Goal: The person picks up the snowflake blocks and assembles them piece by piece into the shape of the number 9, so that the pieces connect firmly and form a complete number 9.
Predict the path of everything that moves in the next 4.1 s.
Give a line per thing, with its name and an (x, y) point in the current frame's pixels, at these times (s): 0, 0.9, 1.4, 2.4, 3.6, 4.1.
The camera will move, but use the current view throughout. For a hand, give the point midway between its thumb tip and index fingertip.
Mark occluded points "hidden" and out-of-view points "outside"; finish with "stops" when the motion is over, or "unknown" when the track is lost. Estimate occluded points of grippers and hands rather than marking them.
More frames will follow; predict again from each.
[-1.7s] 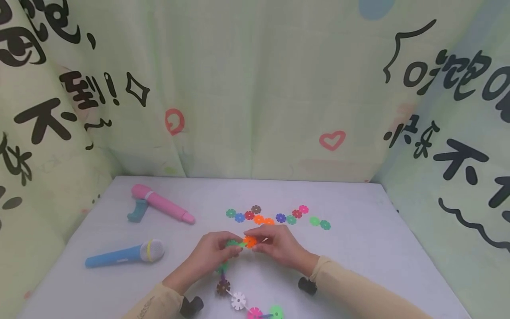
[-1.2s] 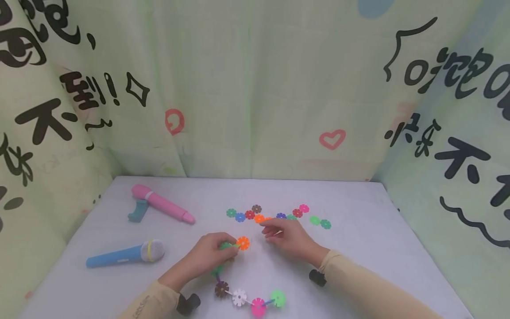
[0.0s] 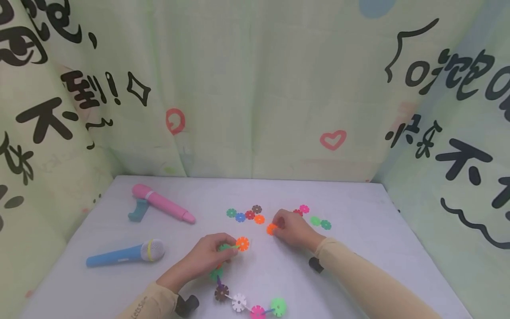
multicolored snowflake block chain: (228, 292) (237, 287) (235, 290) (240, 293) (246, 291) (247, 293)
orange snowflake block: (272, 229) (258, 237) (252, 242) (253, 246) (254, 242) (252, 246)
right hand: (279, 227) (264, 235) (258, 241) (258, 245) (259, 242) (257, 246)

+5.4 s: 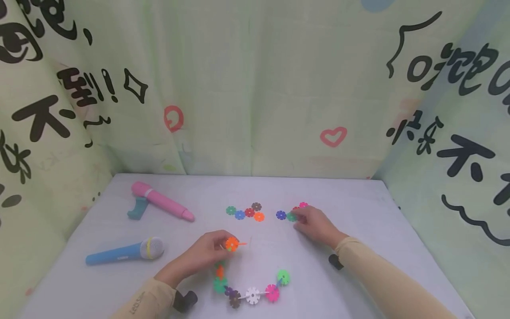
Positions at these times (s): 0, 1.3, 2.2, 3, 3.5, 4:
green snowflake block: (292, 216) (274, 228) (249, 244) (248, 245) (248, 245) (243, 241)
right hand: (299, 217) (281, 226) (256, 242) (256, 242) (255, 243) (269, 233)

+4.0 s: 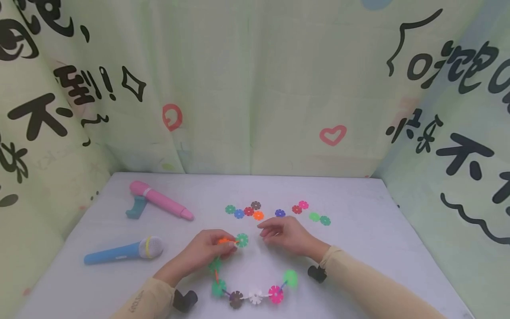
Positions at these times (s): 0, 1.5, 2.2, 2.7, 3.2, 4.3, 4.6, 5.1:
multicolored snowflake block chain: (239, 292) (236, 290) (244, 284) (252, 279) (255, 273) stops
green snowflake block: (242, 240) (233, 244) (232, 239) (235, 237) (232, 239) (236, 237) stops
dark blue snowflake block: (280, 213) (282, 220) (268, 223) (255, 232) (257, 228) (248, 234) stops
right hand: (268, 232) (288, 218) (273, 222) (262, 231) (262, 227) (254, 233) stops

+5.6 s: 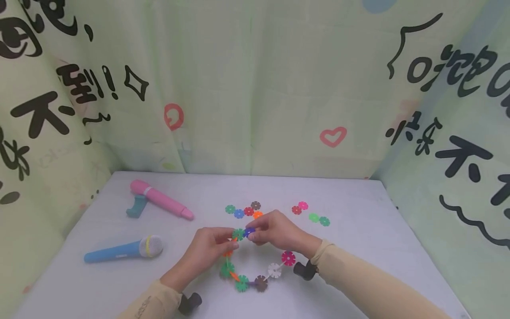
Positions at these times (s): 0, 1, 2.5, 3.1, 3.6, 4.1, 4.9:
multicolored snowflake block chain: (253, 270) (252, 266) (241, 261) (240, 259) (243, 257) (240, 254) (243, 248)
green snowflake block: (238, 234) (230, 233) (233, 235) (232, 234) (233, 232) (230, 232) (228, 229)
dark blue snowflake block: (249, 232) (240, 231) (243, 235) (243, 235) (243, 233) (240, 231) (237, 227)
left hand: (246, 236) (239, 237) (247, 235) (250, 233) (252, 231) (249, 230) (249, 227)
right hand: (254, 233) (280, 218) (262, 231) stops

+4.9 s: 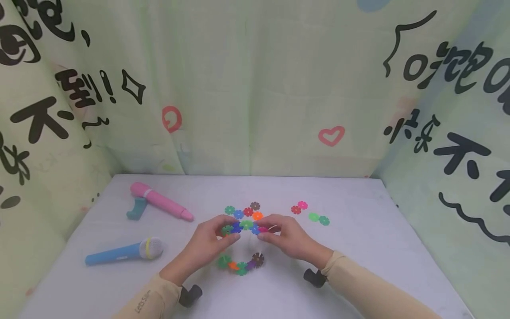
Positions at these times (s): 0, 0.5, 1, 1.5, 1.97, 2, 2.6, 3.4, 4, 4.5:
multicolored snowflake block chain: (241, 248) (241, 252) (238, 256) stops
green snowflake block: (226, 229) (224, 234) (220, 234) (217, 234) (217, 235) (217, 235) (216, 234) hidden hidden hidden
dark blue snowflake block: (236, 228) (232, 232) (227, 231) stops
green snowflake block: (324, 220) (324, 220) (324, 220) (325, 219) (326, 219) (326, 219) (332, 220) (251, 225) (247, 228) (247, 228)
right hand: (262, 230) (260, 231) (287, 222) (316, 216) (328, 218) (329, 218) (335, 218) (258, 223) (254, 227) (255, 228)

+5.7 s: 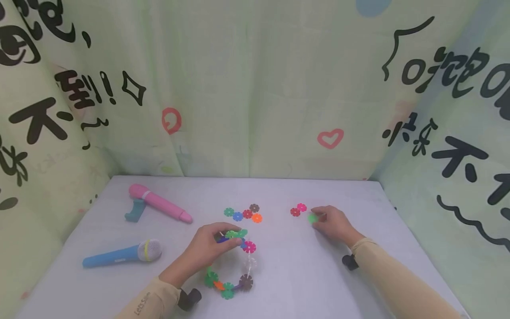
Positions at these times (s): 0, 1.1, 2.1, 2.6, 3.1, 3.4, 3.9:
light green snowflake block: (313, 218) (273, 221) (254, 231) (252, 235) (249, 231) (248, 231) (244, 231)
right hand: (317, 216) (278, 220) (259, 233) (258, 236) (256, 231) (258, 230) (292, 218)

